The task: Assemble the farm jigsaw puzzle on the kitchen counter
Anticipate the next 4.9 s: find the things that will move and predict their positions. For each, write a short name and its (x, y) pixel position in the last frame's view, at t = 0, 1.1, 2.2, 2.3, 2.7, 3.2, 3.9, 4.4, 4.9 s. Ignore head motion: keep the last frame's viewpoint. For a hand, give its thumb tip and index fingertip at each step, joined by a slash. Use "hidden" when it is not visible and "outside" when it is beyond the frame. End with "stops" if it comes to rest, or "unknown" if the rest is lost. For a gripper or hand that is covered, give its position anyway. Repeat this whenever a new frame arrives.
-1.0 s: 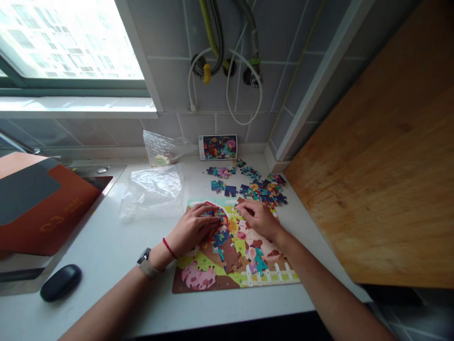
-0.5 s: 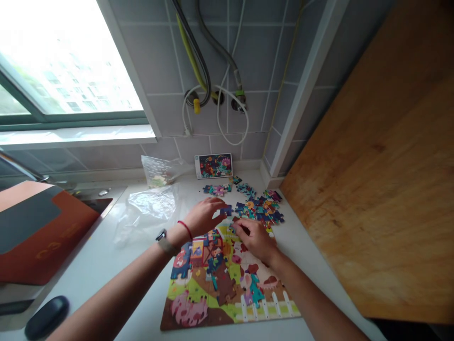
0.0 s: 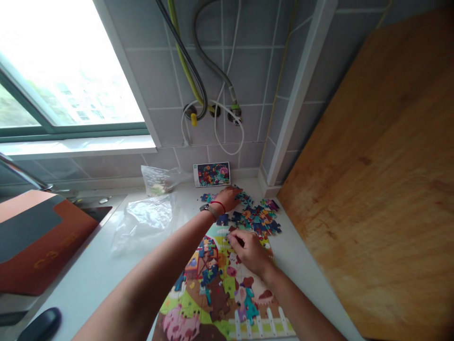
light blue corner puzzle piece: hidden (217, 237) (234, 220) (234, 222) (221, 240) (217, 242) (165, 327) stops
joined blue and orange puzzle pieces: (209, 275) (209, 275) (223, 262) (224, 259) (219, 266) stops
left hand: (239, 201)/(242, 191) (208, 247)/(213, 230) (221, 271)/(224, 253) (221, 268)/(223, 249) (213, 251)/(214, 231) (214, 256)/(213, 234) outside/(160, 329) stops
right hand: (229, 235)/(228, 244) (216, 249)/(219, 229) (233, 228)/(241, 219) (232, 229)/(240, 223) (219, 247)/(231, 247) (215, 252)/(221, 236) (224, 238)/(226, 238) stops

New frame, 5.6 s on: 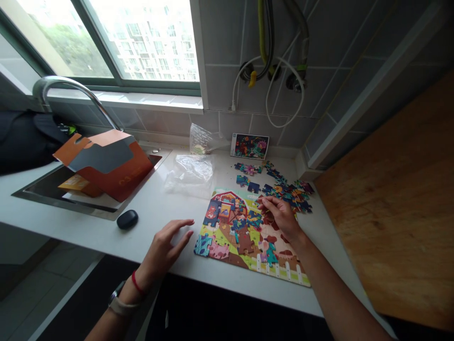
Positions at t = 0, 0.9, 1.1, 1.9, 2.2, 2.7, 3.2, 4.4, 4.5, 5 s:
dark blue patterned puzzle piece: hidden hidden hidden hidden hidden hidden (275, 176) (252, 187) (248, 195) (243, 206)
left hand: (191, 233)/(195, 224) (222, 187)/(225, 187) (220, 185)/(222, 185) (226, 195)/(229, 195) (227, 197)/(231, 197) (225, 193)/(229, 194) (224, 192)/(229, 191) (230, 198)/(232, 187) (232, 203)/(234, 189) (232, 204)/(235, 196)
right hand: (261, 198)/(259, 202) (265, 196)/(264, 202) (264, 196)/(262, 203) (267, 196)/(265, 198) (274, 178)/(276, 171) (269, 175)/(271, 166) (268, 176)/(275, 174) (248, 179)/(251, 176) (244, 189)/(245, 187) (242, 196)/(244, 196)

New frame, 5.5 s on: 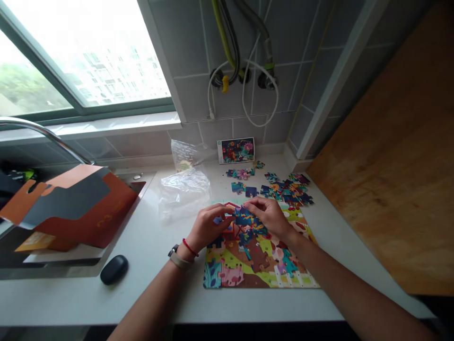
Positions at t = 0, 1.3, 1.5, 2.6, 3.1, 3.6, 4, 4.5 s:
left hand: (234, 217)/(235, 214) (247, 230)/(248, 228) (244, 228)/(245, 227) (225, 212)/(230, 209) (219, 208)/(224, 206) (224, 210)/(228, 208) (232, 216)/(236, 214) (239, 223)/(242, 214)
right hand: (245, 205)/(243, 207) (275, 195)/(276, 191) (281, 188)/(282, 190) unknown

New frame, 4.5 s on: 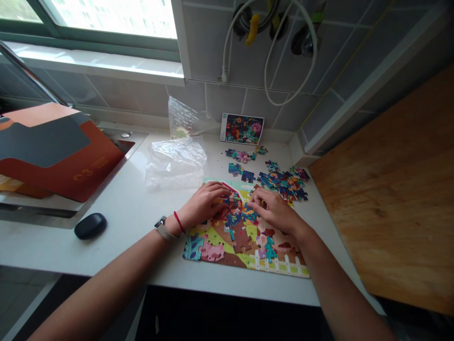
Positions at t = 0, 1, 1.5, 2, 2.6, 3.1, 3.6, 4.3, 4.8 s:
joined blue and orange puzzle pieces: (242, 216) (242, 216) (242, 216) (246, 213) (269, 234) (266, 228) (263, 223) (259, 223) (259, 223)
left hand: (230, 204)/(235, 196) (226, 198)/(226, 195) (227, 199)/(229, 200) (240, 214)/(241, 213) (267, 241)/(266, 236) (263, 239)/(264, 234) (258, 228)/(254, 227) (253, 230)/(256, 210) (251, 227)/(251, 212)
right hand: (249, 202)/(260, 208) (314, 172)/(298, 172) (288, 184)/(285, 173) (295, 183)/(291, 175) (280, 190)/(277, 180) (289, 186)/(285, 178) (289, 182)/(295, 170) (274, 192)/(269, 182) (274, 199)/(277, 192)

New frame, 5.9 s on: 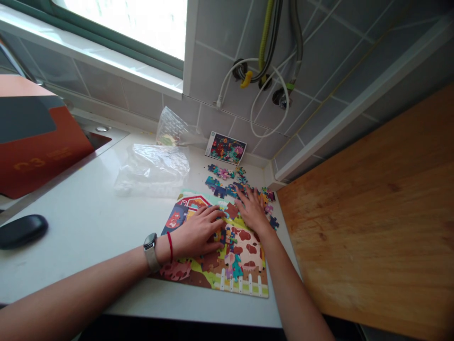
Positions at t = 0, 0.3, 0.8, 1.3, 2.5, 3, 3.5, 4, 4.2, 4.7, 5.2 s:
right hand: (235, 200)/(235, 189) (236, 199)/(240, 188) (242, 198)/(234, 195) (220, 183)/(218, 175) (239, 192)/(242, 179) (252, 186)/(254, 173) (264, 204)/(261, 193) (267, 206)/(264, 196) (266, 199)/(264, 195) (261, 203)/(258, 192) (260, 199)/(255, 191)

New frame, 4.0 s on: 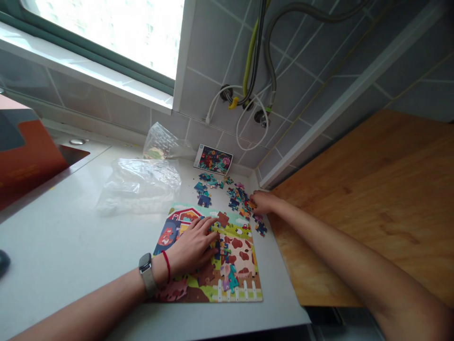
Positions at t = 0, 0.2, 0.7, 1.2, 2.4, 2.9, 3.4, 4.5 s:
red and teal puzzle piece: (252, 202) (250, 202) (249, 199) (250, 199) (219, 218) (162, 266) (158, 268) (157, 269)
left hand: (216, 247)/(218, 241) (216, 246)/(217, 241) (216, 248)/(219, 239) (217, 250)/(218, 238) (203, 210)/(209, 209) (133, 243)/(147, 241) (141, 302)/(156, 244) (138, 285)/(151, 275)
right hand: (254, 212)/(251, 204) (253, 206)/(251, 202) (249, 210)/(246, 200) (248, 207)/(243, 199) (221, 227)/(215, 198) (164, 280)/(155, 252) (163, 277)/(158, 260) (159, 279)/(154, 261)

